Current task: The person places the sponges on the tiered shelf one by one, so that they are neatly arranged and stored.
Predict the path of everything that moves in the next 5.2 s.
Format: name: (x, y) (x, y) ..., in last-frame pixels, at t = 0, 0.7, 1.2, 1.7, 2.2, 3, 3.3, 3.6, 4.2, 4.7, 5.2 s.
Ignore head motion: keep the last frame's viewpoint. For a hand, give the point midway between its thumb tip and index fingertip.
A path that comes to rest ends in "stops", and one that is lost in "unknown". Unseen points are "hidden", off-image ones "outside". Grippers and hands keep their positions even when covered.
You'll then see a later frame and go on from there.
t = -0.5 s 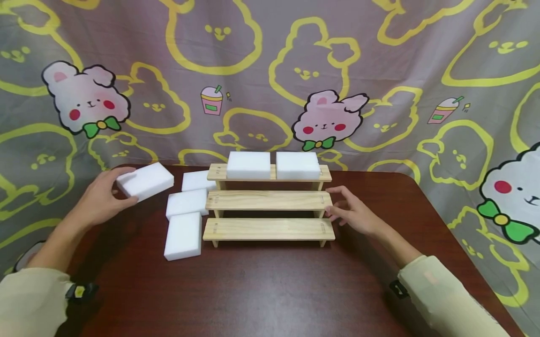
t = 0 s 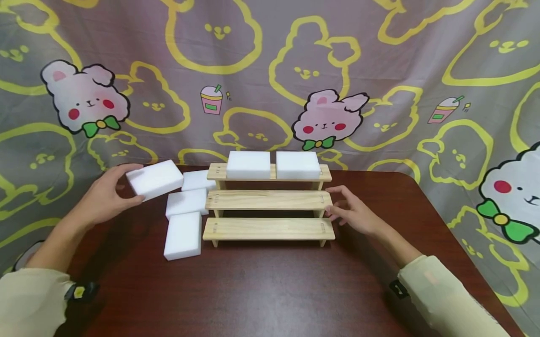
white rectangular sponge: (155, 180) (161, 182) (166, 181) (166, 184) (168, 186) (180, 198) (186, 199) (195, 199) (214, 201) (226, 199) (240, 200)
left hand: (141, 184) (144, 182) (147, 185) (148, 189) (149, 191) (162, 199) (169, 199) (180, 200) (197, 201) (209, 201) (222, 201)

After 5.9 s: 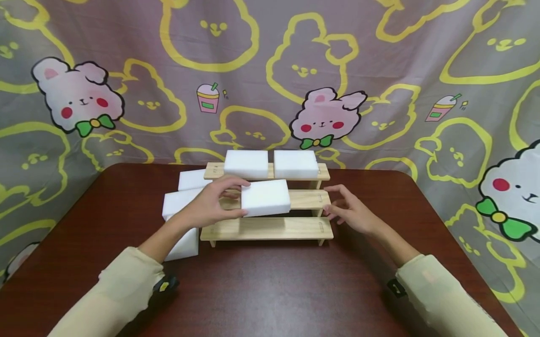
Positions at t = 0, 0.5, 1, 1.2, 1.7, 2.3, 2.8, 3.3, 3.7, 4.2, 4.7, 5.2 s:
white rectangular sponge: (265, 198) (285, 201) (296, 197) stops
left hand: (248, 199) (268, 203) (278, 200) (280, 200) (280, 201) (282, 200) (281, 199) (282, 198) (283, 198) (282, 198) (280, 197) (255, 194)

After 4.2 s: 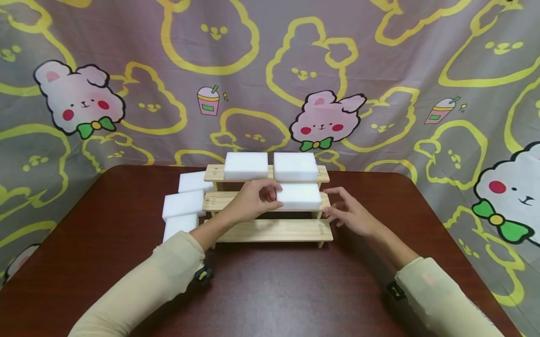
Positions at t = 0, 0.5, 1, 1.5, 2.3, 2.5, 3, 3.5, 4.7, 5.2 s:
white rectangular sponge: (181, 226) (181, 226) (181, 226) (181, 226) (181, 226) (181, 226) (177, 237) (176, 236) (179, 230) (179, 230)
left hand: (282, 200) (280, 199) (255, 196) (224, 196) (192, 211) (190, 218) (189, 225) (186, 219) (184, 227) (176, 231)

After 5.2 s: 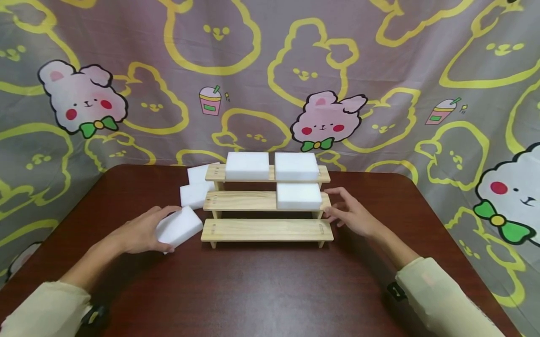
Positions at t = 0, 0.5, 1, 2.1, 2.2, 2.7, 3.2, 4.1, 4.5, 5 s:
white rectangular sponge: (180, 228) (178, 225) (176, 217) (171, 195) (172, 195) (177, 198) (181, 200) (185, 198) (188, 204) (199, 205)
left hand: (177, 230) (175, 226) (172, 217) (162, 199) (163, 198) (169, 203) (173, 203) (177, 202) (179, 207) (190, 208)

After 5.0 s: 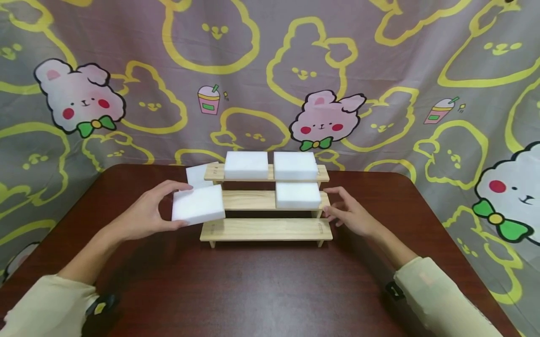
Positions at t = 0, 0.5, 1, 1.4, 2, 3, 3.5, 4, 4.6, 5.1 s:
white rectangular sponge: (198, 205) (211, 206) (225, 205) (230, 202) (242, 199) (245, 198) stops
left hand: (189, 208) (203, 208) (214, 206) (220, 204) (231, 205) (231, 202) (231, 199) stops

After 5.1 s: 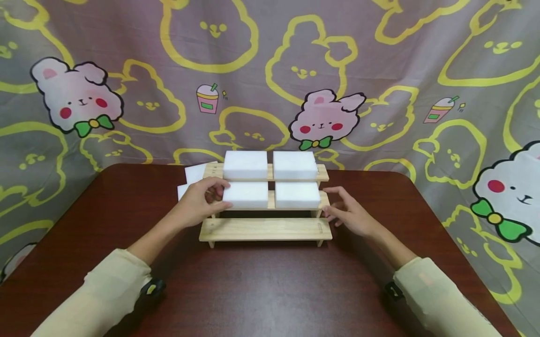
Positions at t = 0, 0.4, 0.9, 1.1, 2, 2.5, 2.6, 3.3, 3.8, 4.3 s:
white rectangular sponge: (182, 191) (182, 191) (182, 191) (182, 191) (193, 194) (192, 197) (191, 197) (183, 200) (177, 197) (166, 189)
left hand: (229, 197) (227, 197) (203, 195) (191, 193) (185, 195) (186, 197) (185, 198) (174, 201) (166, 199) (155, 193)

